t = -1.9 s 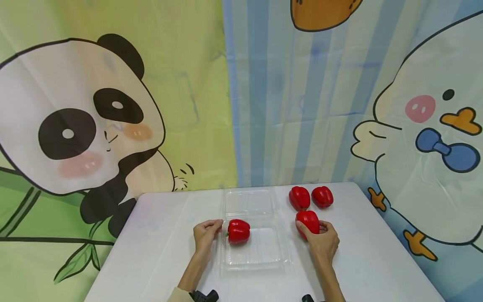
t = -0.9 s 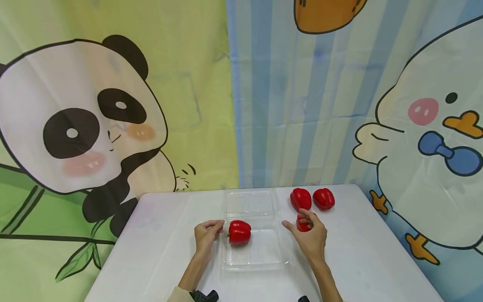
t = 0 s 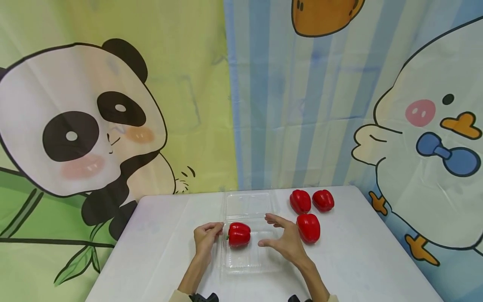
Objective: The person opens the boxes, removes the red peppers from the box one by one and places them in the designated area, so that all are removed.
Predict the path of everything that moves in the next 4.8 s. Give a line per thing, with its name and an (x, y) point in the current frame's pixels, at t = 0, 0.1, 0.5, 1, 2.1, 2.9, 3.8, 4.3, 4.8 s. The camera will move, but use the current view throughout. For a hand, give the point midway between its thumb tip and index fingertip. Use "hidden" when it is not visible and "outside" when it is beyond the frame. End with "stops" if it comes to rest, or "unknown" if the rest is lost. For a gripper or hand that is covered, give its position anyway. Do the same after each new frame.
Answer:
right hand: (260, 229) (260, 229) (255, 229) (250, 230) (245, 234) (241, 235) stops

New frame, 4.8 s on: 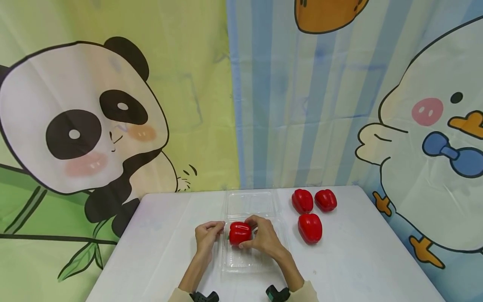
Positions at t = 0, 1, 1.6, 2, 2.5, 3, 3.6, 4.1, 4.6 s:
red bell pepper: (240, 233) (247, 224) (254, 220) (255, 220) (256, 219) (260, 219) (262, 219) (268, 218) (271, 217)
right hand: (239, 235) (246, 226) (253, 221) (255, 220) (256, 220) (260, 219) (263, 220) (268, 218) (272, 218)

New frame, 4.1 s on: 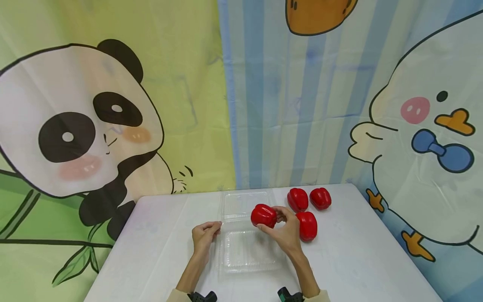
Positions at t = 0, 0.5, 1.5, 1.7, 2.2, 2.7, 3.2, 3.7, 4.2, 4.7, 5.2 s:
red bell pepper: (263, 216) (267, 216) (272, 216) (273, 215) (277, 215) (280, 214) (283, 213) (288, 213) (294, 213) (298, 213) (304, 213)
right hand: (264, 217) (268, 217) (273, 216) (274, 216) (278, 215) (282, 215) (285, 214) (291, 215) (296, 214) (301, 213) (307, 214)

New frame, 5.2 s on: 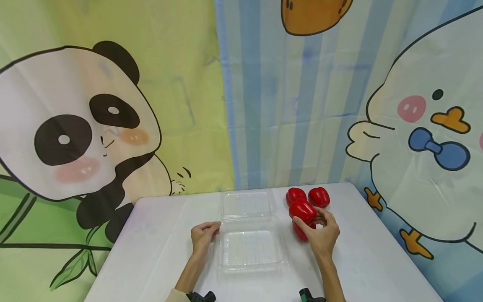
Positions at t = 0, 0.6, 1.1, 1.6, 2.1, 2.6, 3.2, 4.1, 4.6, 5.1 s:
red bell pepper: (302, 212) (307, 210) (310, 212) (313, 214) (319, 212) (324, 212) (328, 214) (332, 217) stops
right hand: (306, 213) (311, 210) (313, 212) (317, 213) (323, 212) (329, 212) (332, 213) (336, 217) (339, 220) (338, 221)

